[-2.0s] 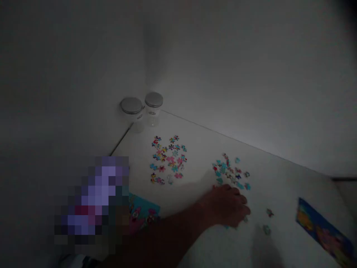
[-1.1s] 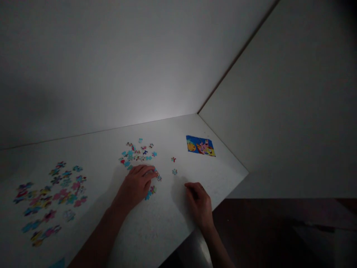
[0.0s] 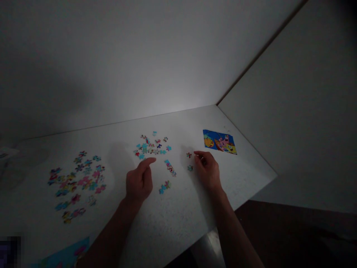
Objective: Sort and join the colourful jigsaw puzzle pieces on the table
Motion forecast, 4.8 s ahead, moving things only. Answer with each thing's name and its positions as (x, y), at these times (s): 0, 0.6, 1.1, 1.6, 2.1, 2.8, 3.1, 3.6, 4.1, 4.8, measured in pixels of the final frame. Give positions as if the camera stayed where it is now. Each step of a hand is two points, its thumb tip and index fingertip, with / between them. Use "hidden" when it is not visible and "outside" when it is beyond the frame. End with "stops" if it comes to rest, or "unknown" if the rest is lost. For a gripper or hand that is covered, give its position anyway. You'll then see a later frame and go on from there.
light blue jigsaw piece: (162, 189) (162, 189) (162, 189) (173, 192) (164, 192) (150, 191) stops
grey-white patterned jigsaw piece: hidden hidden hidden hidden hidden hidden (158, 148) (154, 158) stops
left hand: (148, 168)/(155, 161) (114, 158)/(118, 161) (26, 168)/(14, 201) (147, 177)/(155, 177) (149, 188)/(155, 183) (143, 179)/(146, 173) (135, 166)/(139, 160) (134, 168)/(142, 163) (130, 165)/(137, 156) (130, 164)/(134, 155)
right hand: (197, 158)/(194, 155) (173, 189)/(169, 183) (174, 188)/(167, 180) (181, 202)/(177, 191) (171, 197)/(166, 192) (174, 149)/(168, 148) (164, 153)/(160, 148) (161, 161)/(154, 159) (166, 155)/(160, 155) (164, 157)/(158, 156)

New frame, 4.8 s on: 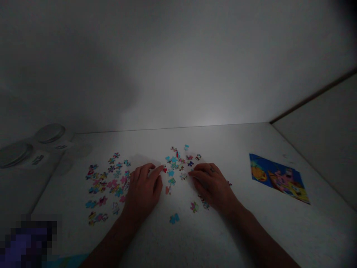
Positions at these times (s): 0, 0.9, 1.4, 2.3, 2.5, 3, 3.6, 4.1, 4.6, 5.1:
right hand: (197, 179)/(189, 176) (197, 178)/(190, 174) (201, 175)/(194, 170) (212, 166)/(205, 162) (214, 166)/(206, 162) (214, 166)/(206, 162) (212, 166)/(205, 163) (205, 169)/(199, 164) stops

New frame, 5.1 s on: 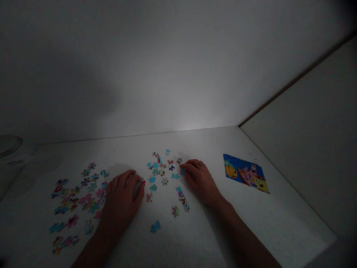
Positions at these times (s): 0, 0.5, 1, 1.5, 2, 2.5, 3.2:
left hand: (141, 184)/(139, 181) (140, 185)/(141, 181) (139, 186)/(143, 180) (146, 191)/(150, 183) (147, 194)/(153, 189) (148, 196)/(153, 183) (146, 193)/(152, 183)
right hand: (186, 171)/(180, 168) (186, 173)/(181, 170) (185, 175)/(181, 170) (176, 186)/(169, 178) (180, 183)/(172, 177) (171, 190)/(168, 184) (189, 171)/(183, 169)

